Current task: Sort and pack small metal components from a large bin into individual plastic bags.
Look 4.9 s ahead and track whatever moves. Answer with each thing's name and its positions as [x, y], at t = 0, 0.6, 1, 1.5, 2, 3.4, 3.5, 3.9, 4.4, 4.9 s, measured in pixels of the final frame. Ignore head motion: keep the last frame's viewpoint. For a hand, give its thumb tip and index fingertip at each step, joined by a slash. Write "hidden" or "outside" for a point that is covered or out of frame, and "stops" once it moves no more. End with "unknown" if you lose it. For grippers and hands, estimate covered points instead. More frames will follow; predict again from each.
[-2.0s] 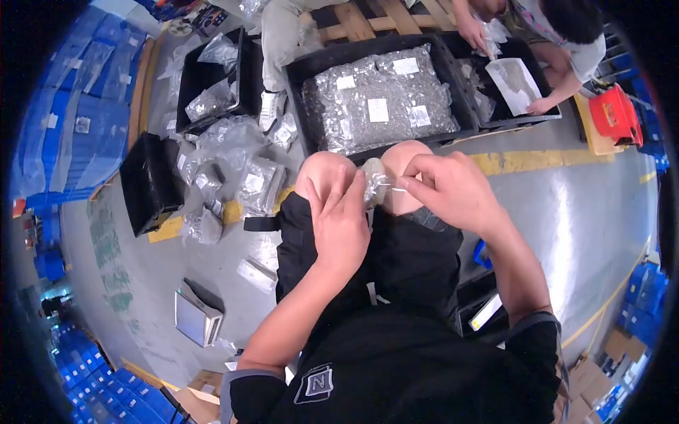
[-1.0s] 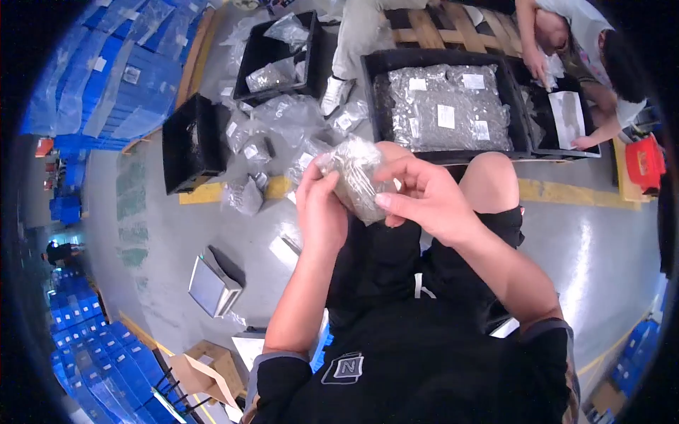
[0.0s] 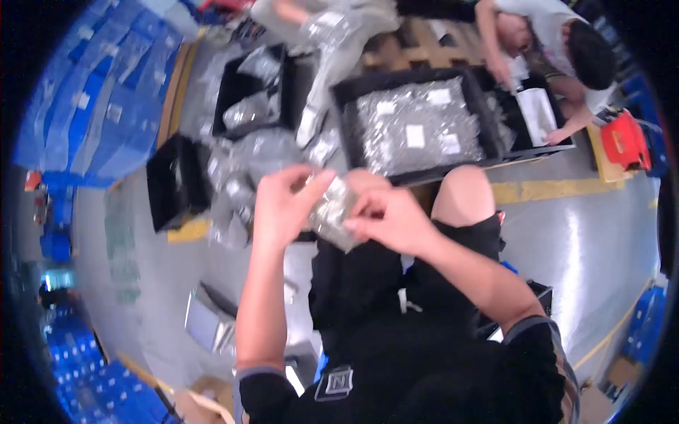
small clear bag of brassy metal parts: [333, 210] [333, 215] [341, 213] [344, 205] [348, 192] [337, 221] [337, 216] [344, 226] [339, 199] [344, 184]
left hand: [324, 176]/[316, 176] [342, 192]/[331, 184] [332, 185]/[309, 165] [325, 215]/[320, 201] [322, 197]/[324, 193] [330, 167]/[335, 178] [329, 165]/[333, 176] [337, 173]/[335, 177] [324, 201]/[325, 189] [342, 211]/[329, 189]
right hand: [350, 225]/[354, 222] [360, 226]/[376, 218] [347, 177]/[343, 153] [360, 198]/[356, 184] [370, 161]/[353, 164] [352, 160]/[349, 161] [346, 165]/[348, 168] [351, 171]/[348, 174] [339, 203]/[343, 166] [334, 172]/[327, 154]

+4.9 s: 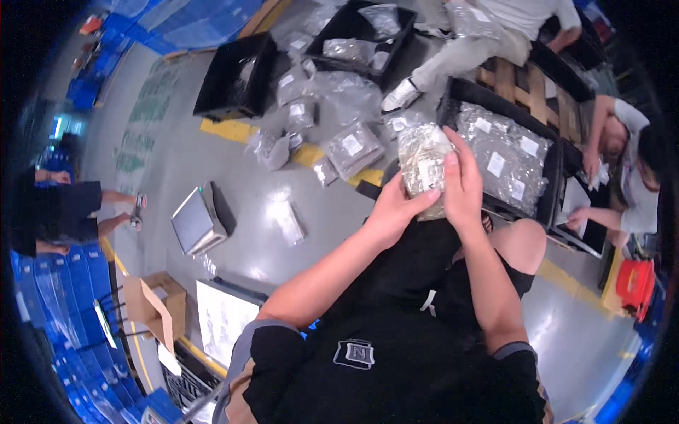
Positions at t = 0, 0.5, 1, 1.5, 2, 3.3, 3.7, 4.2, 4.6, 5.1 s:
small clear bag of brassy metal parts: [424, 167] [334, 192] [338, 209] [330, 179] [330, 179] hidden hidden hidden hidden hidden
left hand: [435, 191]/[426, 165] [336, 191]/[340, 188] [342, 209]/[336, 206] [330, 185]/[318, 187] [331, 186]/[312, 179] [461, 177]/[468, 163] [470, 165]/[471, 158] [457, 182]/[468, 184] [452, 179]/[465, 180] [451, 178]/[463, 178]
right hand: [450, 154]/[448, 134] [524, 166]/[524, 152] [506, 163]/[504, 155] [517, 171]/[515, 165] [500, 178]/[499, 170] [513, 222]/[511, 208] [513, 222]/[511, 209] [508, 222]/[507, 209] [502, 217]/[502, 205] [498, 214]/[498, 204]

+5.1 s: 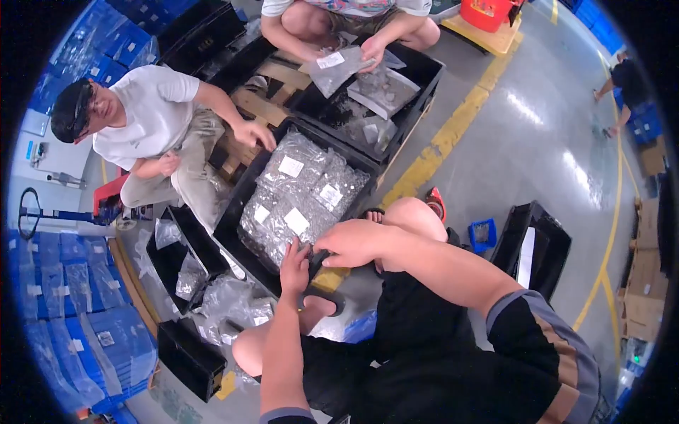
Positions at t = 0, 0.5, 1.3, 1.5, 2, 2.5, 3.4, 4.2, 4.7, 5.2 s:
large labelled bag of silver parts: [370, 132] [370, 132] [370, 132] [370, 132] [370, 132] [370, 132] [360, 112] [362, 104] [351, 104] [325, 90]
right hand: [328, 265]/[323, 253] [330, 265]/[322, 252] [330, 267]/[322, 253] [331, 271]/[324, 257] [358, 187]/[349, 180] [374, 131]/[369, 128] [367, 116]/[367, 109] [367, 103]/[368, 96] [363, 97]/[361, 94] [358, 76]/[347, 69]

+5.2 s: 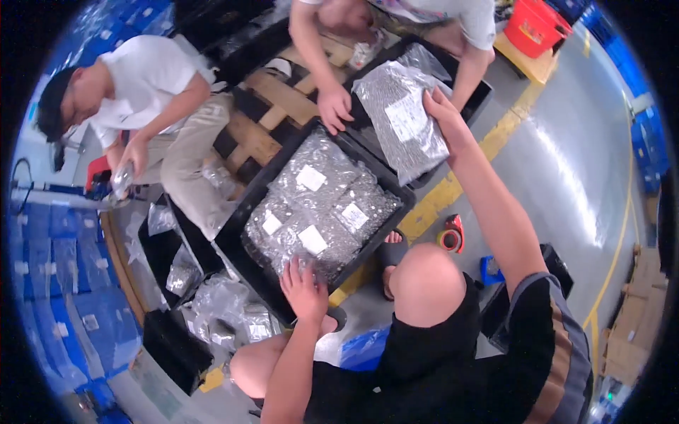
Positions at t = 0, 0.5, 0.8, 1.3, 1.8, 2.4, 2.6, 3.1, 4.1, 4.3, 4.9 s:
large labelled bag of silver parts: [403, 117] [221, 327] [206, 314] [211, 290] [229, 271] [234, 264] [233, 261] [255, 229] [205, 247] [203, 240] [148, 194]
left hand: [317, 280]/[313, 262] [227, 257]/[253, 218] [199, 267]/[218, 231] [191, 256]/[210, 226] [204, 242]/[221, 218] [203, 240]/[221, 216] [203, 238]/[219, 216] [241, 215]/[243, 202] [214, 238]/[209, 236] [209, 234]/[206, 231] [202, 250]/[201, 239]
right hand: [422, 93]/[406, 79] [307, 196]/[292, 166] [270, 211]/[258, 186] [271, 218]/[257, 190] [285, 208]/[272, 185] [288, 198]/[274, 186] [283, 196]/[271, 185] [295, 169]/[282, 168] [284, 184]/[280, 176] [301, 165]/[295, 157] [355, 173]/[345, 163]

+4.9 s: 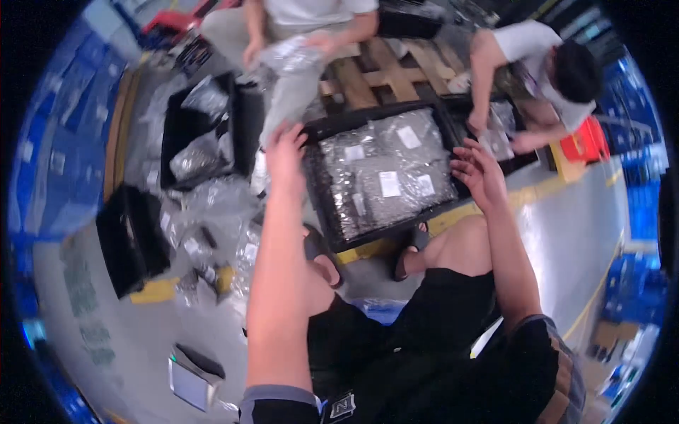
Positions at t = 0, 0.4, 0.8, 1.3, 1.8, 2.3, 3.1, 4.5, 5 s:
clear bag of metal parts with handwritten label: [486, 173] [486, 173] [486, 173] [486, 173] [493, 162] [502, 144] [448, 110] [459, 109] [496, 108]
left hand: [294, 130]/[288, 123] [370, 200]/[368, 178] [393, 227]/[400, 202] [397, 229]/[401, 206] [412, 225]/[406, 205] [440, 182]/[432, 167] [402, 146]/[413, 104] [432, 149]/[408, 124] [468, 112]/[461, 108]
right hand: [477, 151]/[466, 142] [482, 223]/[477, 218] [393, 278]/[388, 276] [485, 179]/[481, 171] [481, 174]/[480, 172] [513, 139]/[505, 147] [487, 129]/[434, 91] [491, 121]/[462, 104] [514, 102]/[500, 92]

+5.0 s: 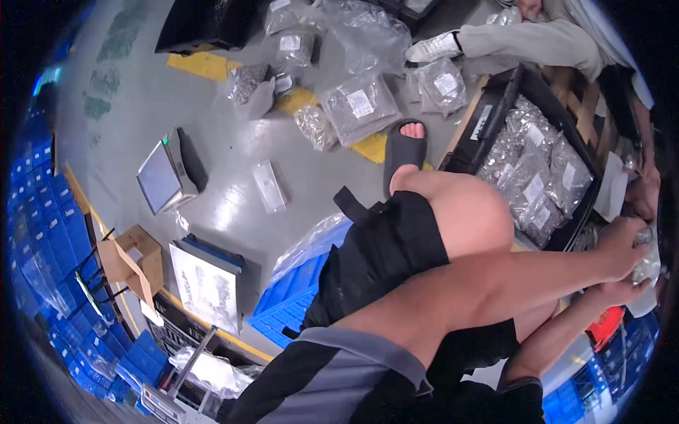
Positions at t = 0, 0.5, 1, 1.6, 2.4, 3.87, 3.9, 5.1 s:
clear bag of metal parts with handwritten label: [644, 267] [649, 263] [655, 221] [636, 245] [601, 268] [527, 255] [527, 255] [538, 287]
flat labelled bag of silver beads: hidden hidden hidden hidden [459, 196] [455, 259] [455, 259] [539, 262]
left hand: [642, 252]/[639, 239] [654, 219]/[649, 182] [590, 141]/[585, 98] [337, 103]/[324, 88] [447, 164]/[442, 162] [434, 241]/[440, 202] [435, 242]/[440, 202] [516, 306]/[531, 267]

